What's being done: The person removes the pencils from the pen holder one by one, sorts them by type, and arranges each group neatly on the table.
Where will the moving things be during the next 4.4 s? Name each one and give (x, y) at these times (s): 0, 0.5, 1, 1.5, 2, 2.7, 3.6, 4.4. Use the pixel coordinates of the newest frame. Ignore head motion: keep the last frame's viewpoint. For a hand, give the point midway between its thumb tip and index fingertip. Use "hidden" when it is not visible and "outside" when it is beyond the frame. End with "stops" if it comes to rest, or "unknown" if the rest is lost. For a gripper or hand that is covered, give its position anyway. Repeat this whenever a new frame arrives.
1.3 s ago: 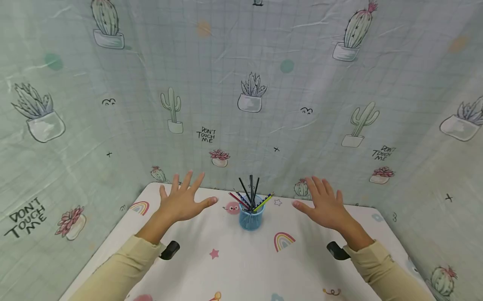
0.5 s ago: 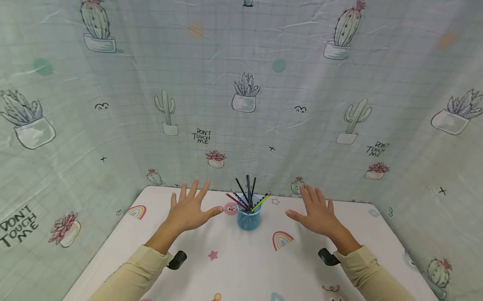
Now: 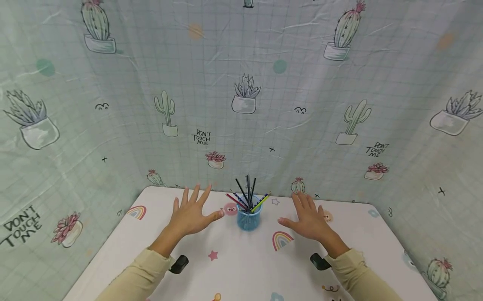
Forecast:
red striped pencil: (237, 202) (237, 202) (237, 202) (237, 202) (237, 202) (239, 202) (236, 196) (228, 183)
right hand: (285, 207) (277, 212) (269, 213) (262, 212) (253, 212) (246, 212) stops

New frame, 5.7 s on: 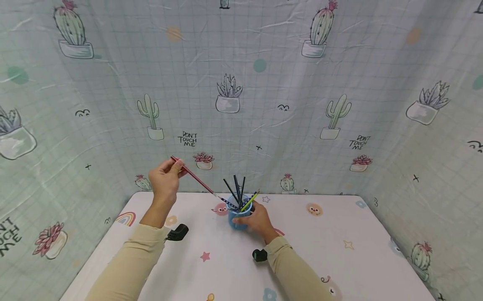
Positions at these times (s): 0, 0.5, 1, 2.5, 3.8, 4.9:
red striped pencil: (195, 176) (185, 179) (180, 184) (171, 197) (165, 214) (159, 230)
left hand: (180, 159) (171, 161) (168, 164) (163, 177) (164, 193) (160, 209)

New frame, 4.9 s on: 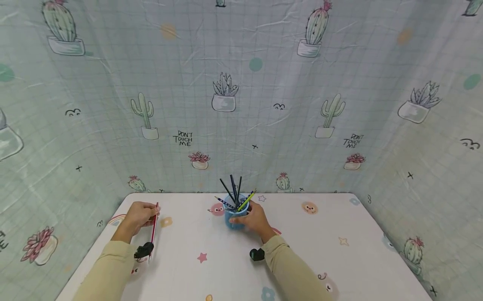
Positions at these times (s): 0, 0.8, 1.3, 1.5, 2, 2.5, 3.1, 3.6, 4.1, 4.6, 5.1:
red striped pencil: (154, 231) (150, 240) (148, 243) (148, 244) (148, 245) (146, 246) stops
left hand: (155, 210) (153, 219) (151, 224) (151, 224) (151, 225) (151, 228) (151, 224) (167, 211) (185, 207) (198, 208) (212, 206)

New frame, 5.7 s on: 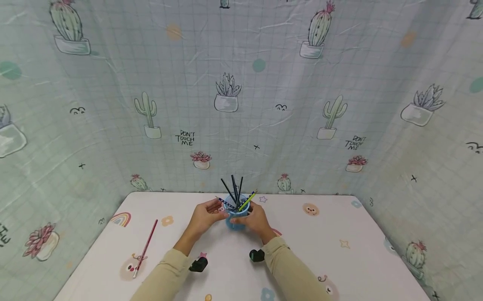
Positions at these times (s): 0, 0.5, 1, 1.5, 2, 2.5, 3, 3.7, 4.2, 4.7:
neon yellow-green pencil: (247, 201) (247, 201) (247, 201) (247, 201) (247, 201) (247, 201) (247, 203) (252, 194) (276, 183) (283, 199)
left hand: (222, 206) (229, 205) (233, 204) stops
right hand: (234, 213) (234, 212) (235, 213) (235, 213) (242, 209) (252, 200) (250, 195) (262, 180) (287, 164) (286, 174)

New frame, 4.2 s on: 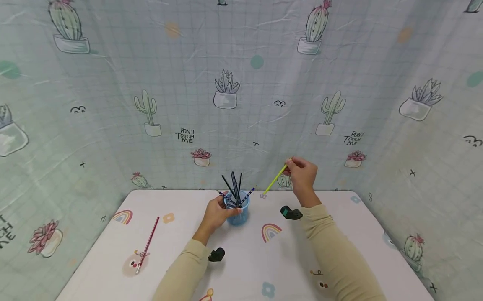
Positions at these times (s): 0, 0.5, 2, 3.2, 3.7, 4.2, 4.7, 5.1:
neon yellow-green pencil: (275, 179) (283, 195) (291, 218) (291, 231) (292, 233) stops
right hand: (286, 160) (285, 170) (285, 198) (284, 213) (285, 216) (285, 213) (269, 207) (251, 206)

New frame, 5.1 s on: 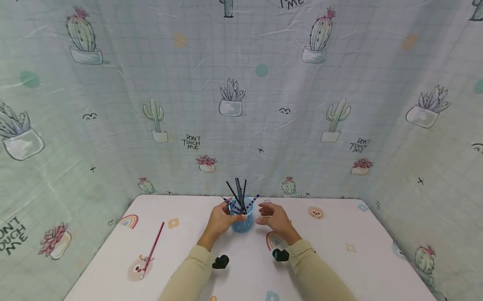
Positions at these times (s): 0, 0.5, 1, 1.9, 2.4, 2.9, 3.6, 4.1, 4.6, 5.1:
black pencil: (235, 196) (235, 196) (235, 196) (235, 196) (235, 195) (229, 185) (211, 177) (188, 195) (172, 211) (165, 227)
left hand: (238, 207) (238, 207) (238, 207) (229, 188) (231, 186) (221, 172) (205, 159) (189, 174) (175, 190) (170, 206)
right hand: (256, 213) (240, 215) stops

